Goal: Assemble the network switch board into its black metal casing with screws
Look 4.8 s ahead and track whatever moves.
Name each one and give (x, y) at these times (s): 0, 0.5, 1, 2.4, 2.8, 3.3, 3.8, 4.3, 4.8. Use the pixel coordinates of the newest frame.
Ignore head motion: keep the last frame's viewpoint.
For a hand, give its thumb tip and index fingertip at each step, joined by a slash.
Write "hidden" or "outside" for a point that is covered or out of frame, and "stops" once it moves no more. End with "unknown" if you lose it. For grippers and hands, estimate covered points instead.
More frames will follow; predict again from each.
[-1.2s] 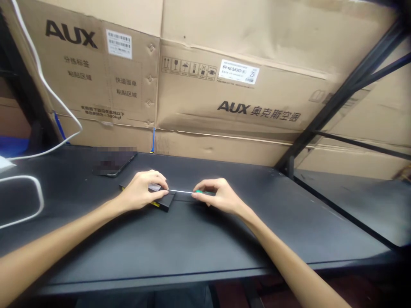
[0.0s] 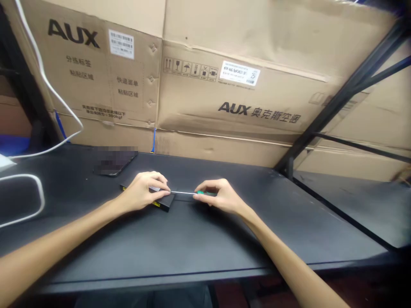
left hand: (170, 191)/(170, 194) (170, 191)/(170, 195) (168, 189)/(168, 192) (165, 182)/(165, 187) stops

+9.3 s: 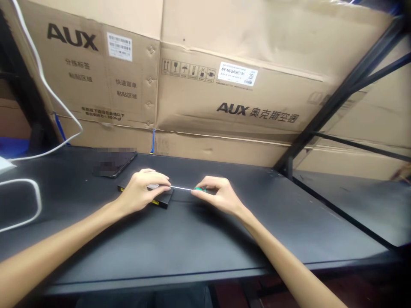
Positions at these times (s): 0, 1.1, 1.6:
black metal network switch casing: (150, 192) (146, 186) (142, 186)
left hand: (170, 187)/(171, 189) (158, 197)/(164, 175) (170, 196)/(169, 196)

